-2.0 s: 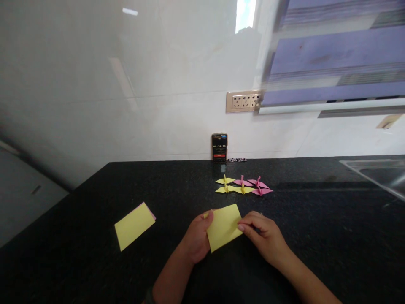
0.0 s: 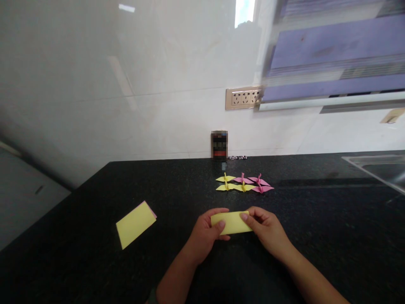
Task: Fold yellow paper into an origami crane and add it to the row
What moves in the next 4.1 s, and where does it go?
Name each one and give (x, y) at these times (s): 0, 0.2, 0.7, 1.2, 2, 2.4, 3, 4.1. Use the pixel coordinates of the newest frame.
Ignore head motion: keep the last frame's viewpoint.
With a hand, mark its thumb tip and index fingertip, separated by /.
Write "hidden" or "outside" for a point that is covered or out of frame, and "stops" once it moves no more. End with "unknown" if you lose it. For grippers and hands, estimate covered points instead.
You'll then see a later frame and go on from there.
yellow origami paper sheet: (232, 223) (231, 223) (231, 224) (231, 224) (231, 224) (230, 223) (231, 224) (231, 235)
left hand: (226, 221)/(228, 211) (226, 221)/(227, 211) (224, 220)/(228, 215) (223, 220)/(228, 216) (223, 219)/(226, 222) (222, 217)/(225, 221) (223, 217)/(226, 221) (228, 226)/(230, 232)

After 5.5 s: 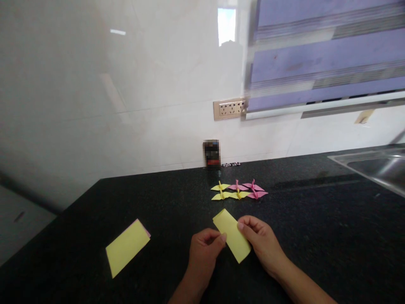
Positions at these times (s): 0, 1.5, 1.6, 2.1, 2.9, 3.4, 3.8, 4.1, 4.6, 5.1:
yellow origami paper sheet: (232, 236) (224, 240) (228, 244) (222, 236) (221, 245) (226, 260) (227, 258) (231, 246) (226, 231) (226, 231)
left hand: (226, 234)/(229, 242) (222, 240)/(220, 224) (223, 241)/(227, 242) (208, 227)/(211, 230) (218, 234)/(220, 240) (221, 235)/(224, 239) (220, 233)/(223, 242) (227, 242)/(228, 248) (222, 235)/(224, 242) (225, 237)/(223, 246)
right hand: (239, 224)/(238, 230) (237, 238)/(233, 241) (235, 242)/(232, 244) (242, 231)/(240, 234) (228, 237)/(231, 247) (230, 238)/(229, 245) (230, 237)/(229, 243) (236, 227)/(235, 232) (227, 238)/(226, 244) (227, 238)/(226, 245)

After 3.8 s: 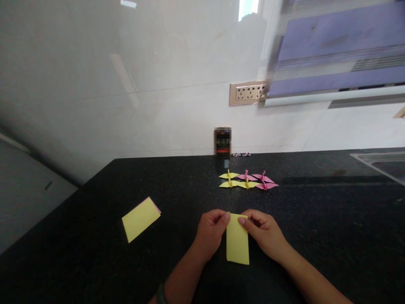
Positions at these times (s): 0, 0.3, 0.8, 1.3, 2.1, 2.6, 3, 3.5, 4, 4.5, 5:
yellow origami paper sheet: (237, 238) (241, 228) (237, 214) (237, 214) (236, 214) (237, 215) (236, 215) (240, 217) (234, 213) (240, 217) (242, 219)
left hand: (231, 216)/(233, 224) (237, 224)/(238, 230) (232, 217)/(233, 224) (235, 220)/(233, 228) (233, 219)/(233, 230) (232, 219)/(233, 230) (232, 219)/(232, 231) (233, 222)/(234, 231) (228, 217)/(228, 227) (232, 221)/(232, 230) (234, 222)/(235, 231)
right hand: (241, 220)/(239, 225) (247, 212)/(246, 216) (238, 221)/(236, 226) (237, 220)/(236, 227) (238, 223)/(233, 228) (237, 224)/(233, 227) (237, 225)/(232, 227) (234, 232)/(231, 234) (237, 228)/(246, 237) (239, 223)/(236, 225) (240, 221)/(240, 225)

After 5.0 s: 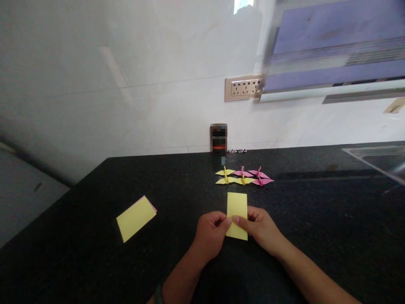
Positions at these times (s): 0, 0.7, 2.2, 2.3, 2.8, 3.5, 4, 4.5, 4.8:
yellow origami paper sheet: (237, 215) (241, 220) (249, 231) (251, 231) (241, 224) (230, 218) (224, 217) (228, 217) (228, 218)
left hand: (229, 218)/(230, 227) (235, 223)/(233, 232) (241, 232)/(240, 243) (242, 233)/(241, 243) (237, 221)/(238, 218) (225, 213)/(227, 218) (222, 208)/(228, 210) (227, 213)/(231, 207) (229, 216)/(231, 211)
right hand: (235, 217)/(235, 222) (238, 217)/(235, 218) (246, 208)/(248, 213) (250, 202)/(250, 207) (243, 213)/(244, 221) (241, 223)/(234, 218) (234, 226)/(233, 233) (235, 217)/(240, 225) (235, 217)/(240, 225)

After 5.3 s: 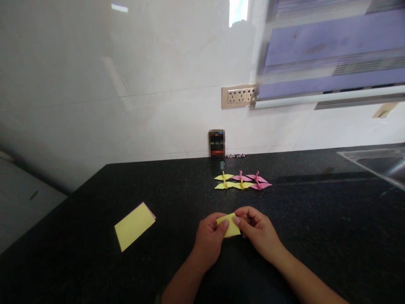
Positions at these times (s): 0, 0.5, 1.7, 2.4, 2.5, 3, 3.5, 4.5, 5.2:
yellow origami paper sheet: (229, 225) (230, 226) (234, 232) (233, 228) (234, 231) (234, 232) (236, 235) (235, 232) (234, 230)
left hand: (230, 221)/(232, 220) (230, 222)/(232, 222) (228, 226)/(229, 231) (227, 224)/(228, 230) (229, 226)/(231, 232) (228, 226)/(230, 233) (233, 230)/(236, 229) (230, 227)/(235, 232) (229, 226)/(234, 230)
right hand: (236, 218)/(236, 218) (237, 217)/(237, 223) (245, 216)/(243, 231) (237, 223)/(236, 213) (235, 223)/(234, 225) (238, 221)/(236, 229) (241, 229)/(239, 234) (240, 226)/(240, 230) (238, 223)/(239, 227)

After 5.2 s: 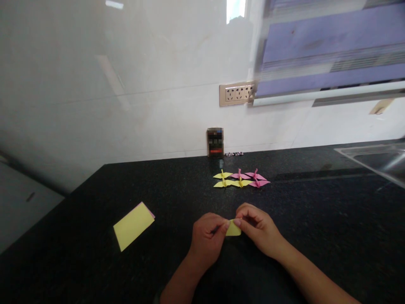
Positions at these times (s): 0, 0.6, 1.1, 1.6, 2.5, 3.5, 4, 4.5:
yellow origami paper sheet: (233, 228) (233, 228) (241, 230) (241, 236) (232, 220) (234, 223) stops
left hand: (228, 224)/(233, 228) (227, 223)/(231, 227) (232, 224)/(233, 235) (233, 227)/(237, 237) (225, 215)/(227, 217) (223, 214)/(231, 213) (229, 221)/(233, 213) (230, 222)/(234, 215)
right hand: (236, 221)/(237, 225) (238, 217)/(239, 223) (241, 213)/(241, 219) (238, 221)/(241, 228) (234, 222)/(230, 222) (238, 211)/(237, 220) stops

